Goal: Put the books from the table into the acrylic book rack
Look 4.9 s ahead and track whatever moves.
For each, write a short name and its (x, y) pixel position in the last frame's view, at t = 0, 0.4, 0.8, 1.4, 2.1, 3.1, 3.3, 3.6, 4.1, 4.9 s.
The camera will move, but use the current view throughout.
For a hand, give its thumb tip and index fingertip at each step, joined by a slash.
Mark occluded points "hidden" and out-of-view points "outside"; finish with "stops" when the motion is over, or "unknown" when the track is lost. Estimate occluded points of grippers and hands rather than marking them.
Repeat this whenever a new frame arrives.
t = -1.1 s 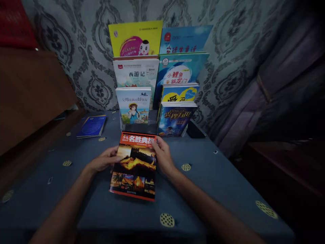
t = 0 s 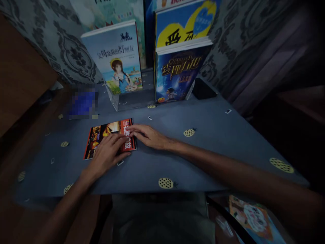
red and black paperback book: (110, 138) (114, 136) (114, 136) (110, 138) (118, 138) (120, 136) (120, 136) (120, 136) (121, 140) (122, 138)
left hand: (130, 152)/(130, 139) (127, 148)/(131, 143) (129, 149)/(130, 144) (98, 138)/(99, 131) (113, 168)/(108, 147) (115, 163)/(119, 151) (117, 166)/(118, 152) (110, 149)/(114, 141) (116, 123)/(115, 117) (108, 120)/(112, 118)
right hand: (135, 133)/(125, 130) (136, 133)/(127, 133) (136, 136)/(128, 138) (135, 149)/(131, 152) (144, 123)/(141, 126) (129, 149)/(118, 152) (127, 160)/(115, 163) (126, 173)/(121, 175) (128, 150)/(122, 143) unknown

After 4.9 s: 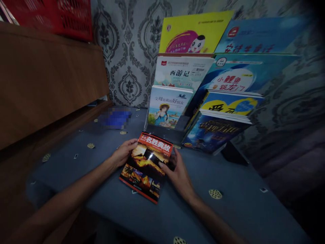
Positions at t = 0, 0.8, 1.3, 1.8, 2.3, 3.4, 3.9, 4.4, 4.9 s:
red and black paperback book: (146, 165) (148, 165) (153, 147) (152, 144) (157, 132) (163, 132) (172, 105) (170, 112) (163, 119)
left hand: (141, 144)/(143, 142) (138, 143)/(141, 138) (139, 134)/(140, 128) (137, 135)/(139, 129) (146, 123)/(145, 118) (153, 126)/(150, 125) unknown

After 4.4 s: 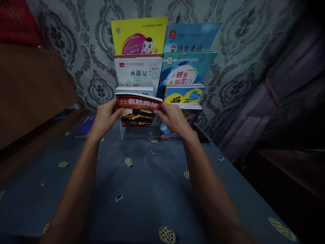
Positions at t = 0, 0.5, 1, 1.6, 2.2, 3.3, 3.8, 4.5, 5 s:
red and black paperback book: (138, 111) (135, 119) (136, 121) (135, 120) (135, 121) (135, 121) (135, 120) (134, 124) (134, 126)
blue notice booklet: (86, 127) (86, 127) (86, 127) (86, 127) (86, 127) (86, 127) (85, 126) (91, 128) (92, 133)
right hand: (155, 110)/(152, 109) (149, 117)/(147, 115) (150, 119)/(151, 115) (150, 119)/(149, 119) (149, 120)/(148, 119) (138, 123)/(136, 113) (137, 123)/(134, 114) (131, 128)/(128, 121) (127, 135)/(125, 131)

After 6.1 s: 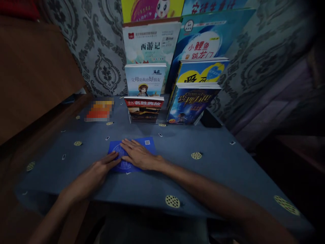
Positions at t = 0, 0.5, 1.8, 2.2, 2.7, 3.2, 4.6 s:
blue notice booklet: (132, 155) (132, 154) (132, 156) (133, 155) (133, 154) (134, 154) (153, 147)
left hand: (106, 168)/(123, 159) (131, 168)/(133, 151) (113, 151)/(115, 142) (113, 151)/(114, 142) (114, 152)/(117, 144) (121, 168)/(123, 153) (125, 141)/(124, 136)
right hand: (121, 158)/(119, 145) (144, 152)/(142, 141) (123, 201)/(113, 182) (148, 195)/(136, 172) (160, 182)/(150, 160) (148, 152)/(144, 140) unknown

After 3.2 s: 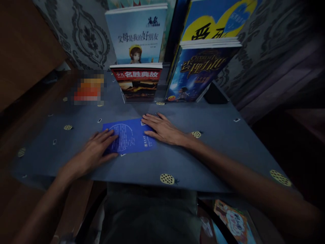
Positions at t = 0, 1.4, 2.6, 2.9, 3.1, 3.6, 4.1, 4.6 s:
blue notice booklet: (128, 136) (145, 128) (131, 144) (132, 143) (130, 144) (134, 145) (130, 145) (127, 139)
left hand: (115, 150)/(117, 136) (113, 122)/(113, 117) (138, 131)/(143, 125) (120, 143)/(117, 127) (110, 149)/(108, 135) (111, 144)/(122, 133) (111, 127)/(111, 122) (105, 111)/(103, 106)

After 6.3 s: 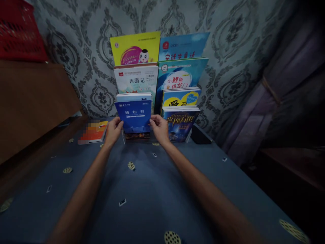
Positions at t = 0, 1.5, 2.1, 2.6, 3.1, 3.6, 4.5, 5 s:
blue notice booklet: (135, 117) (136, 127) (136, 127) (136, 127) (137, 129) stops
left hand: (124, 121)/(124, 123) (123, 125)/(122, 125) (122, 125)/(121, 125) (121, 127)/(121, 125) (125, 131)/(121, 128) (125, 133)/(121, 132) (98, 134)/(91, 134) unknown
right hand: (149, 119)/(148, 119) (151, 127)/(149, 127) (150, 127)/(149, 126) (150, 127)/(150, 122) (149, 130)/(149, 125) (149, 133)/(147, 129) (146, 156)/(144, 148) (145, 158)/(142, 155)

